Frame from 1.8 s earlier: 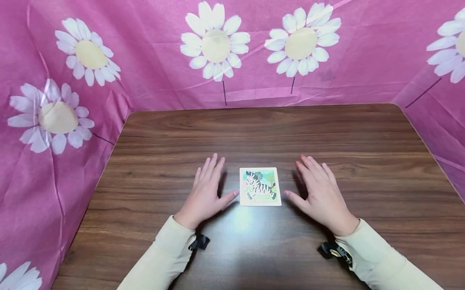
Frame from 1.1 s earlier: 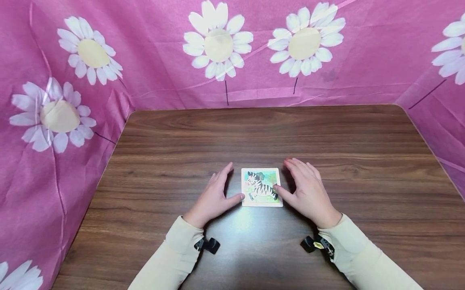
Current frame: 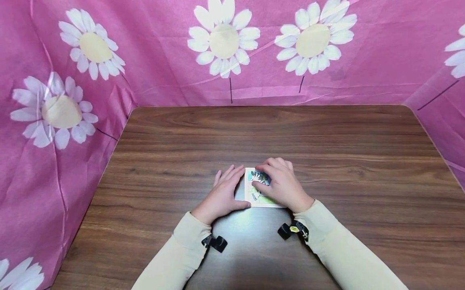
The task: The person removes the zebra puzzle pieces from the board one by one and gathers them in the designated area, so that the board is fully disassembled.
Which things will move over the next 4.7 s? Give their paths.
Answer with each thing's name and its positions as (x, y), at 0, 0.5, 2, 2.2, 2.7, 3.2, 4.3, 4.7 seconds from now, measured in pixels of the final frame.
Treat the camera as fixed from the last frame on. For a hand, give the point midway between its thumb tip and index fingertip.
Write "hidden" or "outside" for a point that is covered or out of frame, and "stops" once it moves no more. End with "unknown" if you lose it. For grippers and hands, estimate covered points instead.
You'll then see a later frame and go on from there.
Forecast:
left hand: (253, 187) (255, 187) (254, 185) (254, 185) (255, 185) (257, 186) (258, 176) (256, 170)
right hand: (259, 177) (256, 178) (258, 176) (264, 175) (262, 174) (275, 166) (276, 165) (272, 167)

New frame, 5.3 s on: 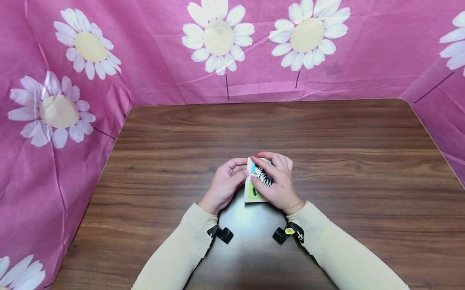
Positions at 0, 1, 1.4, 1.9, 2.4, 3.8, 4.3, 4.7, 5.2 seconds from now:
zebra puzzle board: (260, 180) (260, 170) (261, 171) (260, 169) (254, 169) (256, 174) (257, 175) (261, 177) (261, 180)
blue zebra-head corner puzzle piece: (254, 168) hidden hidden hidden (259, 158) (245, 164) (246, 164) (249, 166) (251, 168)
left hand: (255, 168) (259, 171) (261, 174) (258, 172) (255, 168) (243, 177) (244, 177) (246, 181) (248, 182)
right hand: (256, 168) (267, 167) (265, 168) (263, 166) (264, 162) (274, 166) (273, 169) (276, 170) (278, 171)

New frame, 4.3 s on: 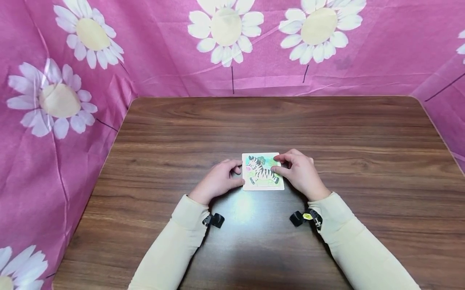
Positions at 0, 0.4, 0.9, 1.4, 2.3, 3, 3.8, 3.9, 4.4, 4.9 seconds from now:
blue zebra-head corner puzzle piece: (251, 160) (254, 162) (256, 165) (256, 165) (254, 164) (258, 164) (262, 161) (261, 161) (260, 159) (275, 157)
right hand: (279, 165) (282, 167) (284, 168) (272, 161) (258, 165) (260, 165) (267, 164) (265, 164) (265, 153) (281, 152)

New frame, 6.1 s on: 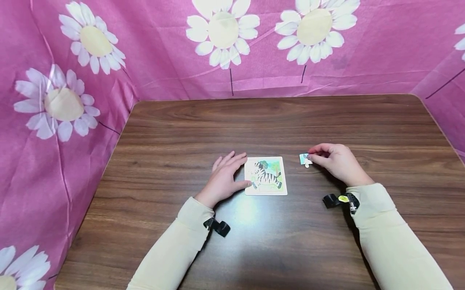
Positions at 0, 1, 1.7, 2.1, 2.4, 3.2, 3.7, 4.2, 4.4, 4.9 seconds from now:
right hand: (315, 156) (318, 157) (302, 150) (285, 157) (274, 162) (270, 167) stops

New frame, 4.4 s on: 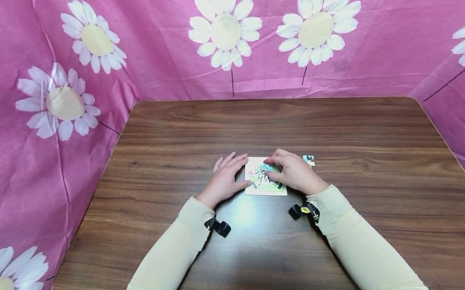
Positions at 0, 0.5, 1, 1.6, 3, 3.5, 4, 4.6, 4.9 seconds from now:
blue-green edge puzzle piece: (267, 168) (266, 168) (268, 170) (272, 168) (300, 165) (312, 162) (319, 161) (329, 161) (330, 162)
right hand: (270, 170) (269, 169) (270, 172) (276, 170) (309, 167) (320, 165) (329, 163) (338, 162) (340, 163)

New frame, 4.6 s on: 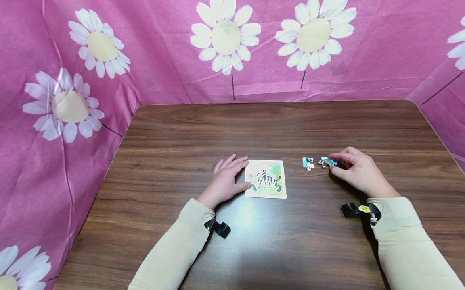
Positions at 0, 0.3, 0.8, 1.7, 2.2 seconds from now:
right hand: (337, 163) (339, 164) (339, 164) (339, 156) (313, 161)

